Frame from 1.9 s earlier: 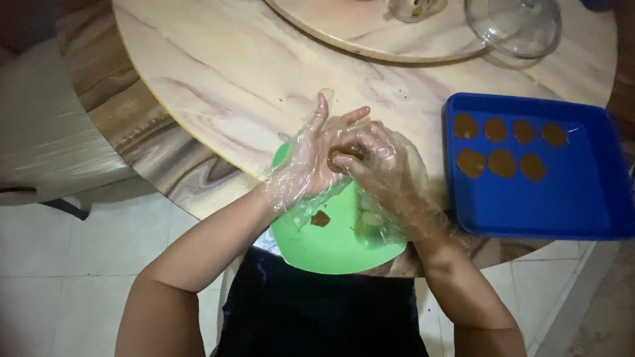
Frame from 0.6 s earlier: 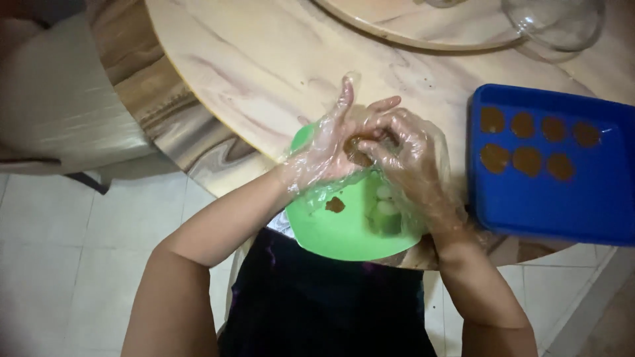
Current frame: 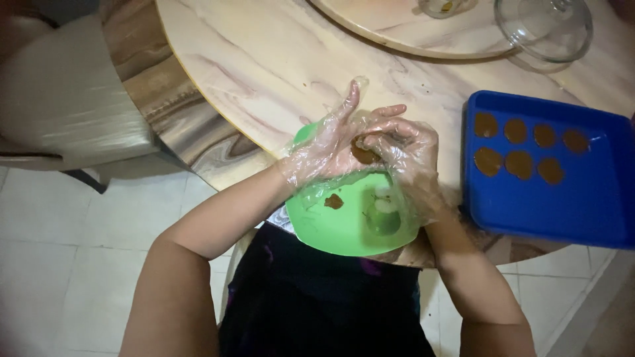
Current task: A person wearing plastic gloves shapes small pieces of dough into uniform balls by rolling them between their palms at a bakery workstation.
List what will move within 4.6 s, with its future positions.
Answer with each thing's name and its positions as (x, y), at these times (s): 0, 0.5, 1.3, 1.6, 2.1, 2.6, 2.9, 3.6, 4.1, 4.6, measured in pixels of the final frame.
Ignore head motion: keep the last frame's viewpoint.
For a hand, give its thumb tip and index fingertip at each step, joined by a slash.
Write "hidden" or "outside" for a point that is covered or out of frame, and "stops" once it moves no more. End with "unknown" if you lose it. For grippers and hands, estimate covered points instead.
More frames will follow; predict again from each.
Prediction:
brown dough piece: (364, 151) (360, 142) (355, 130) (359, 135) (339, 126) (332, 140) (343, 144) (345, 154) (358, 156) (365, 156)
left hand: (322, 81)/(389, 93) (325, 80)/(387, 81) (322, 75)/(376, 80) (325, 88)/(391, 79) (316, 78)/(379, 75) (312, 78)/(379, 71) (321, 75)/(386, 87) (326, 85)/(392, 93) (335, 84)/(388, 97) (346, 82)/(395, 101)
right hand: (363, 139)/(365, 128) (340, 155)/(339, 131) (363, 132)/(365, 105) (357, 133)/(370, 112) (321, 168)/(325, 143) (326, 161)/(328, 122) (336, 156)/(343, 118) (337, 153)/(344, 139) (360, 138)/(359, 129) (358, 137)/(360, 124)

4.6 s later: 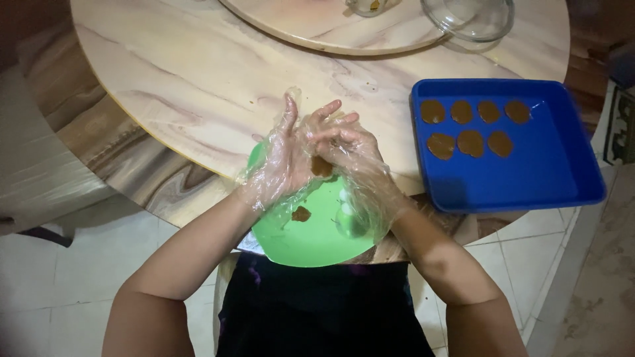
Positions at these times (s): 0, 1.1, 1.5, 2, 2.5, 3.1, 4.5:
brown dough piece: (321, 165) (320, 158) (317, 147) (329, 144) (321, 150) (322, 159) (339, 130)
left hand: (287, 96)/(341, 106) (277, 99)/(332, 101) (279, 95)/(338, 100) (286, 103)/(336, 107) (291, 97)/(348, 112) (289, 99)/(340, 105) (316, 118)/(322, 120)
right hand: (310, 148)/(311, 134) (312, 145)/(310, 131) (324, 128)/(320, 114) (306, 157)/(315, 134) (312, 145)/(322, 126) (305, 151)/(311, 133) (377, 110)/(362, 103)

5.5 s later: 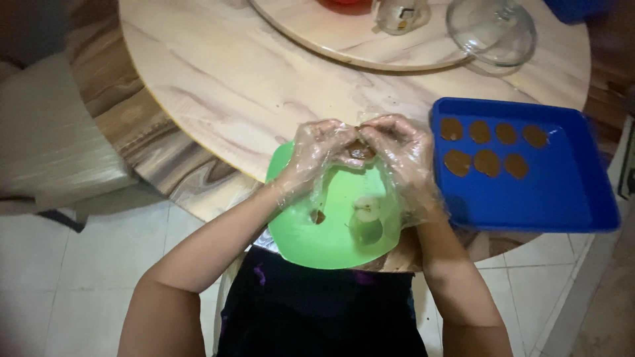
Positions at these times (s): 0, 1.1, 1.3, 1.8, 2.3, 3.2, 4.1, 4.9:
brown dough piece: (360, 148) (363, 142) (361, 144) (367, 143) (366, 152) (356, 153) (346, 135) (343, 140)
left hand: (360, 132)/(359, 135) (361, 139)/(366, 135) (361, 133)/(362, 132) (371, 139)/(367, 131) (368, 148)/(366, 144) (357, 130)/(355, 133) (348, 119)/(340, 114) (346, 115)/(344, 116)
right hand: (361, 132)/(366, 125) (356, 135)/(362, 129) (351, 137)/(356, 134) (364, 125)/(368, 121) (365, 129)/(367, 128) (359, 130)/(361, 128) (376, 119)/(368, 110) (349, 141)/(355, 127)

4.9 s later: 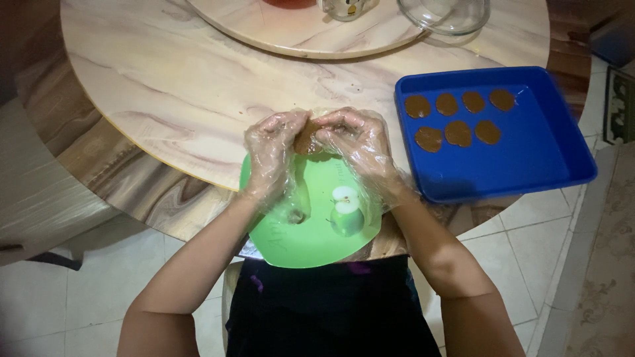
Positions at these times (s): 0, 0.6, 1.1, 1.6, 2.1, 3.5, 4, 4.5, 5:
brown dough piece: (308, 137) (312, 133) (311, 128) (313, 124) (313, 129) (308, 149) (306, 146) (307, 154) (314, 143)
left hand: (305, 112)/(305, 113) (324, 131)/(311, 113) (323, 135)/(307, 103) (323, 138)/(306, 103) (329, 146)/(297, 89) (297, 96)/(332, 107) (304, 125)/(325, 107) (282, 96)/(331, 111) (282, 103)/(330, 114)
right hand: (314, 137)/(318, 122) (317, 129)/(320, 116) (324, 117)/(321, 114) (327, 118)/(323, 105) (322, 125)/(325, 109) (289, 126)/(291, 122) (294, 132)/(290, 118) (288, 144)/(286, 135) (297, 150)/(295, 133)

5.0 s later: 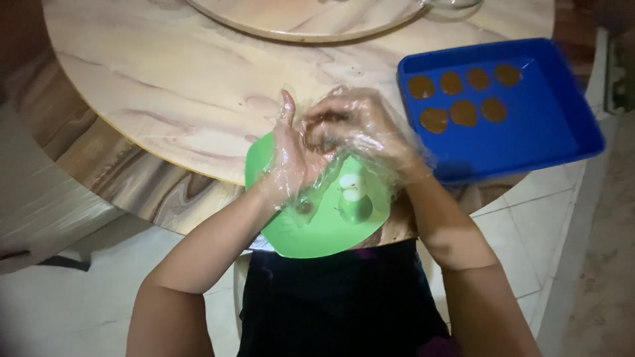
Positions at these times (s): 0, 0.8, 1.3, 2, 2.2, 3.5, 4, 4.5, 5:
brown dough piece: (319, 135) (320, 134) (409, 95) (518, 104) (517, 104) (513, 108) (517, 107) (522, 104) (522, 104)
left hand: (285, 96)/(333, 104) (283, 92)/(343, 92) (230, 65)/(297, 52) (249, 66)/(307, 57) (249, 64)/(309, 56) (252, 63)/(310, 56) (248, 61)/(304, 52) (182, 63)/(233, 34) (183, 58)/(240, 24)
right hand: (304, 144)/(301, 126) (315, 117)/(314, 115) (418, 87)/(417, 79) (527, 95)/(526, 88) (522, 96)/(524, 86) (509, 104)/(504, 90) (508, 105)/(508, 86) (506, 69)/(503, 54) (286, 177)/(271, 162)

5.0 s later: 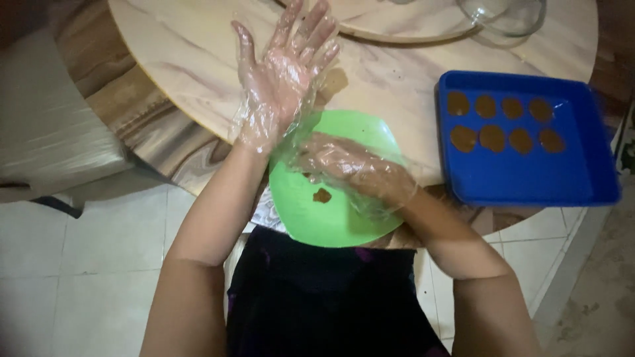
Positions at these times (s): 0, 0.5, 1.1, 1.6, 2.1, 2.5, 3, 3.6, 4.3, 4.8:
brown dough piece: (308, 173) (324, 132) hidden hidden (340, 115) (338, 116) (336, 118) (349, 104) (345, 114) (332, 113)
left hand: (237, 23)/(299, 2) (251, 26)/(314, 9) (308, 57)/(368, 64) (309, 56)/(372, 66) (308, 62)/(368, 71) (324, 66)/(375, 74) (345, 42)/(363, 69) (315, 70)/(369, 80) (316, 71)/(361, 83) (300, 59)/(369, 62)
right hand: (311, 164)/(297, 146) (321, 143)/(307, 129) (334, 112)/(337, 97) (331, 114)/(321, 100) (338, 115)/(331, 104) (336, 114)/(325, 103) (334, 118)/(325, 107) (339, 109)/(336, 91) (346, 101)/(340, 87) (334, 122)/(326, 100)

